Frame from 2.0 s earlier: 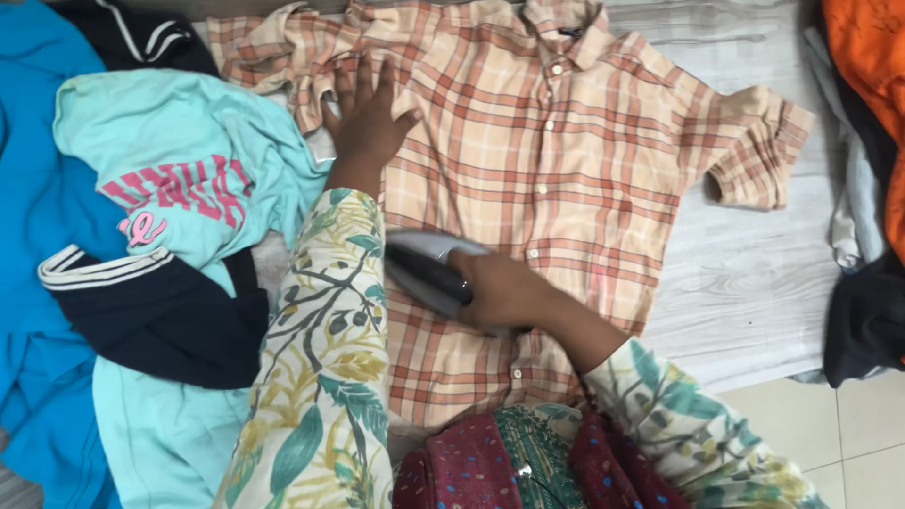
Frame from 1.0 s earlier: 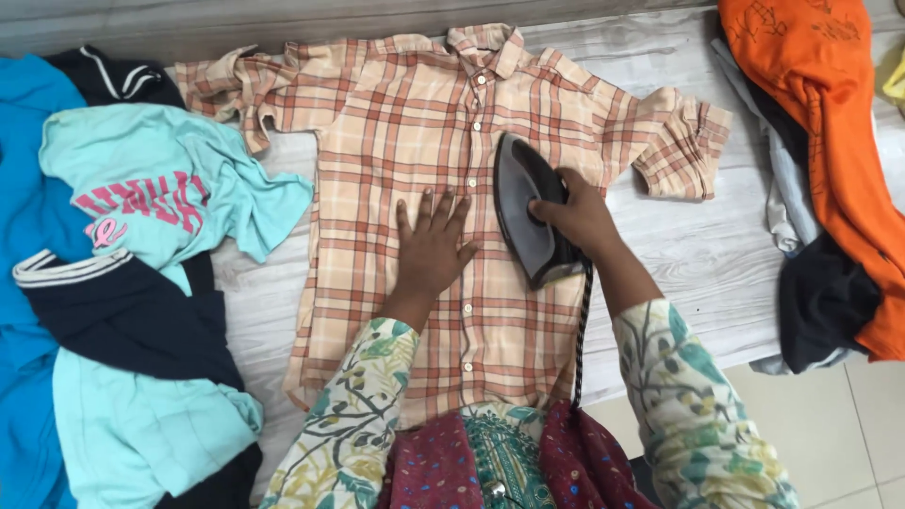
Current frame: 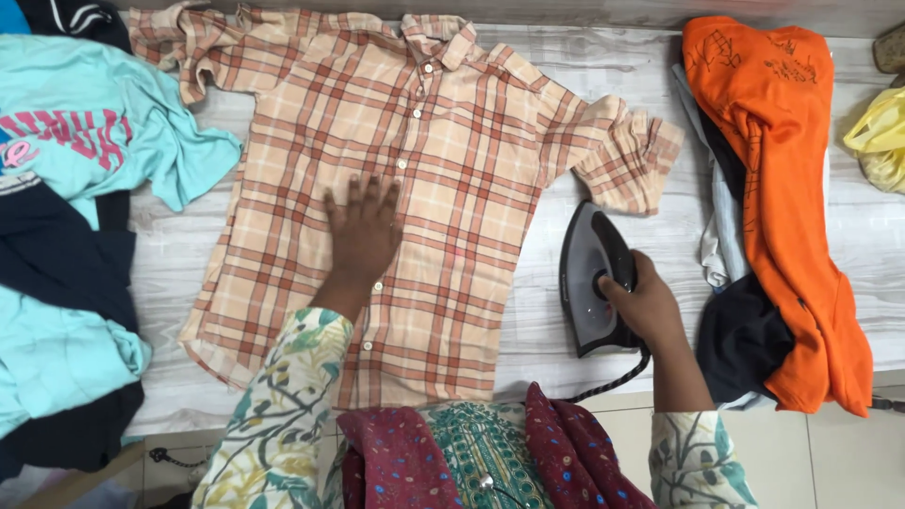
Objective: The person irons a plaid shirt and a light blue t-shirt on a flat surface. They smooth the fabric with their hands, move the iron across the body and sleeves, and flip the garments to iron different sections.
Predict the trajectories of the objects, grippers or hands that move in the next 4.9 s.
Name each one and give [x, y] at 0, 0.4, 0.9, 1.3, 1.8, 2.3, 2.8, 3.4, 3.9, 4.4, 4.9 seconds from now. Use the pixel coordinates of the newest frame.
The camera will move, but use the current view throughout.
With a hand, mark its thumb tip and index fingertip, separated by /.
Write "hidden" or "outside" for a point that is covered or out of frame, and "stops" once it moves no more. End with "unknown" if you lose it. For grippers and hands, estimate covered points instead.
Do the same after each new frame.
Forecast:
peach plaid shirt: [389, 212] [387, 223] [405, 211] [434, 195] [441, 180] [434, 163] [432, 175] [426, 165] stops
black and grey iron: [600, 280] [619, 235] [619, 235] [619, 235] [619, 235] [619, 235] [619, 235] [593, 251] [347, 234] [299, 207] [319, 196]
left hand: [400, 224]/[392, 182] [512, 364]/[507, 312] [529, 336]/[524, 284] [490, 278]/[495, 251] [333, 150]/[303, 113] [328, 134]/[317, 111] [395, 295]/[383, 255] [378, 304]/[362, 266] [291, 222]/[278, 181] [276, 187]/[281, 143] [286, 184]/[279, 151]
right hand: [602, 281]/[629, 256] [510, 259]/[530, 216] [489, 199]/[517, 146] [526, 200]/[545, 150] [504, 141]/[544, 95] [485, 118]/[524, 70] [468, 295]/[494, 241] [603, 240]/[626, 224] [333, 238]/[366, 178] [277, 204]/[306, 154] [293, 191]/[334, 150]

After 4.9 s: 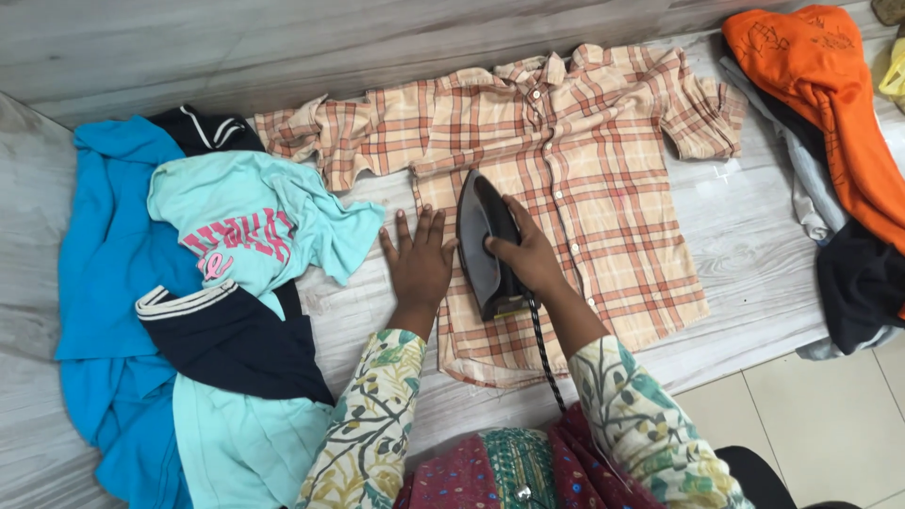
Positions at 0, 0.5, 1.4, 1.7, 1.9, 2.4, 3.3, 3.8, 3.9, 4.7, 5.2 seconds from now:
black and grey iron: [493, 247] [531, 250] [561, 295] [590, 312] [615, 337] [664, 218] [707, 191] [692, 252] [683, 256] [743, 298] [768, 299]
left hand: [451, 242]/[439, 212] [445, 240]/[437, 212] [481, 268]/[472, 235] [482, 266]/[472, 234] [485, 265]/[475, 235] [603, 213]/[588, 184] [586, 224]/[577, 194] [588, 224]/[577, 192] [599, 243]/[591, 211] [600, 303]/[587, 258] [599, 346]/[587, 297]
right hand: [488, 247]/[506, 202] [533, 245]/[553, 203] [555, 301]/[570, 251] [583, 315]/[605, 265] [606, 342]/[618, 290] [646, 213]/[651, 165] [689, 183]/[703, 144] [659, 243]/[666, 200] [653, 260]/[663, 214] [726, 290]/[751, 252] [757, 293]/[779, 259]

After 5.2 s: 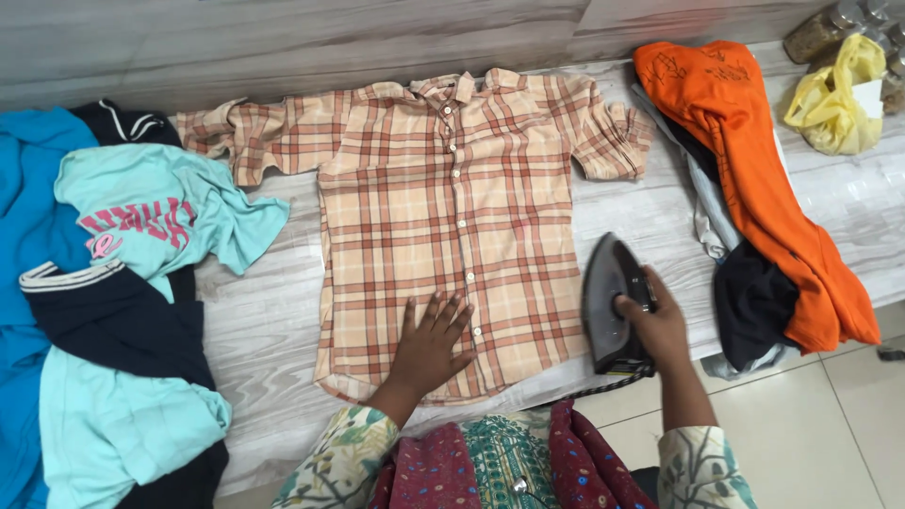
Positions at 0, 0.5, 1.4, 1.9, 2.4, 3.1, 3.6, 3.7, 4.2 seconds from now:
peach plaid shirt: [452, 233] [449, 249] [446, 280] [444, 265] outside [400, 192] [400, 197] [403, 203] [404, 226]
black and grey iron: [617, 307] [632, 280] [632, 280] [632, 280] [632, 280] [632, 280] [632, 280] [632, 280] [625, 297]
left hand: [475, 353]/[467, 306] [430, 319]/[408, 286] [356, 225]/[319, 182] [318, 151]/[306, 136] outside [301, 354]/[298, 347] [411, 336]/[394, 281] [407, 370]/[407, 312] [457, 373]/[457, 359]
right hand: [617, 303]/[642, 271] [530, 289]/[539, 247] [536, 187]/[551, 152] [567, 118]/[581, 108] outside [581, 273]/[570, 267] [489, 314]/[471, 293] [509, 338]/[488, 324] [631, 287]/[658, 265]

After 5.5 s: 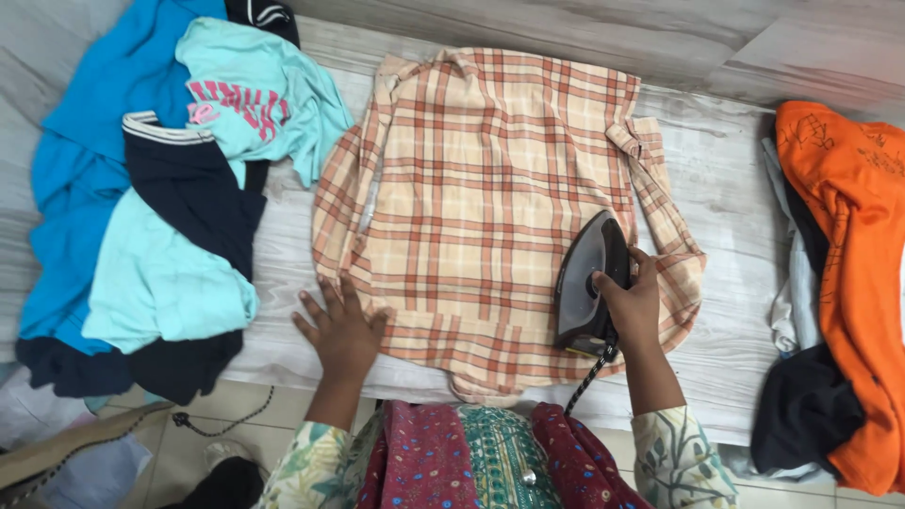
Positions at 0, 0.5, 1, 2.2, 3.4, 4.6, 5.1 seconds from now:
peach plaid shirt: [495, 219] [495, 219] [495, 219] [495, 219] [511, 254] [504, 244] [504, 244]
black and grey iron: [591, 286] [404, 261] [430, 248] [606, 252] [588, 312] [480, 233] [529, 253]
left hand: [388, 306]/[340, 272] [382, 252]/[369, 216] [384, 253]/[366, 216] [423, 232]/[411, 200] [426, 262]/[414, 224] [429, 191]/[424, 158] [418, 189]/[414, 157]
right hand: [591, 272]/[621, 242] [417, 271]/[418, 218] [439, 254]/[457, 205] [588, 248]/[614, 205] [585, 319]/[619, 274] [486, 267]/[505, 225] [527, 263]/[557, 231]

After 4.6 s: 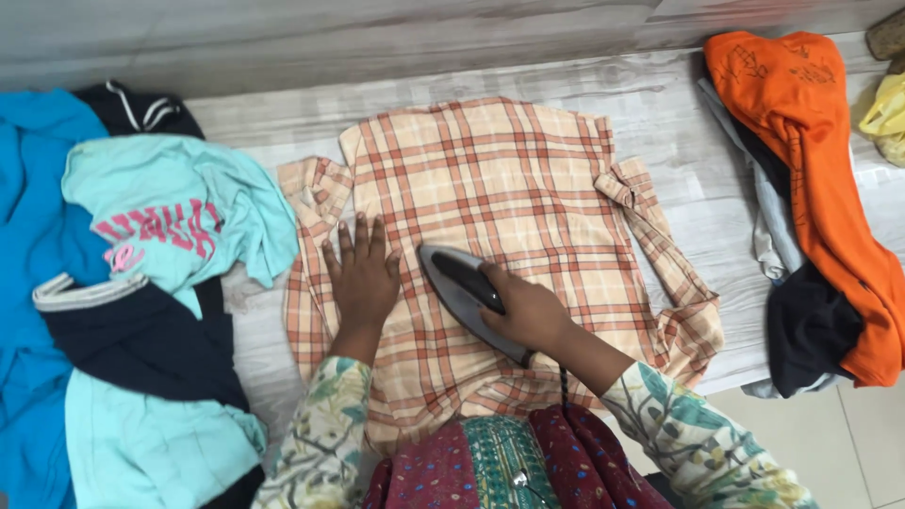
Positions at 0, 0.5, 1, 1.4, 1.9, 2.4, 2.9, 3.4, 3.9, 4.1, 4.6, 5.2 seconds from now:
black and grey iron: [474, 301] [525, 288] [578, 274] [615, 246] [604, 259] [413, 228] [427, 207] [499, 182] [571, 172] [590, 177] [540, 273] [628, 282]
left hand: [398, 249]/[381, 217] [386, 249]/[371, 218] [436, 273]/[411, 242] [430, 276]/[402, 246] [423, 266]/[398, 244] [373, 245]/[358, 211] [375, 193]/[360, 160] [371, 195]/[356, 164] [374, 195]/[360, 163] [374, 195]/[359, 163] [470, 268]/[441, 234] [425, 275]/[392, 248]
right hand: [484, 312]/[487, 262] [522, 293]/[540, 250] [584, 275]/[605, 243] [623, 242]/[644, 212] [590, 250]/[607, 216] [405, 228]/[411, 172] [422, 199]/[431, 143] [494, 168]/[511, 117] [580, 160]/[601, 119] [597, 167]/[617, 125] [549, 270]/[556, 218] [638, 281]/[654, 232]

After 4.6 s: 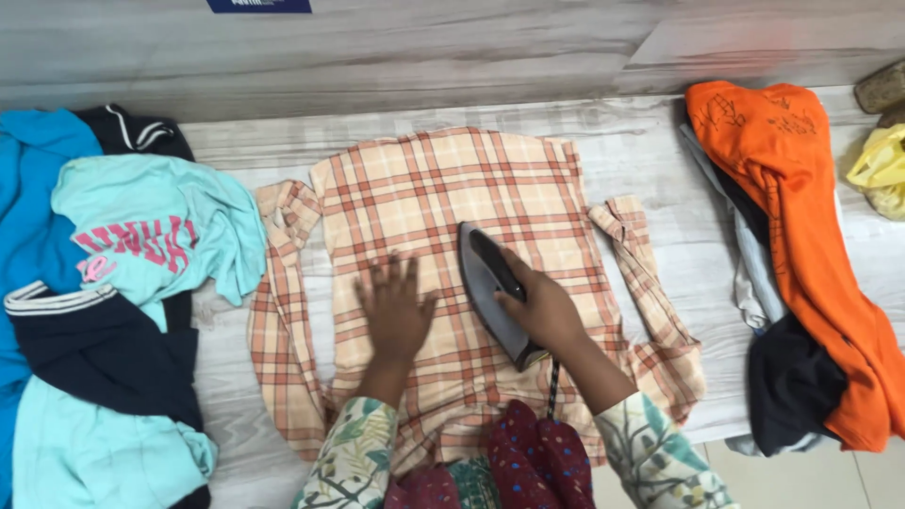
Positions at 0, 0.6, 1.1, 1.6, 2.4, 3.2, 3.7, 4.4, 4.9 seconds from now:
peach plaid shirt: [460, 290] [460, 290] [458, 296] [402, 304] [363, 321] [359, 319] [359, 319] [359, 319] [367, 328]
black and grey iron: [502, 294] [592, 307] [594, 320] [724, 351] [717, 304] [649, 319] [579, 277] [577, 266] [650, 314]
left hand: [434, 286]/[407, 251] [391, 290]/[360, 262] [476, 318]/[443, 280] [465, 280]/[425, 251] [492, 416]/[462, 363] [518, 378]/[479, 311] [522, 392]/[473, 315] [516, 386]/[473, 320] [409, 338]/[356, 308]
right hand: [505, 291]/[515, 240] [596, 307]/[614, 259] [605, 335]/[616, 276] [733, 358]/[751, 314] [592, 243]/[619, 207] [665, 307]/[659, 297] [587, 250]/[585, 252] [591, 238]/[585, 241] [673, 290]/[662, 294]

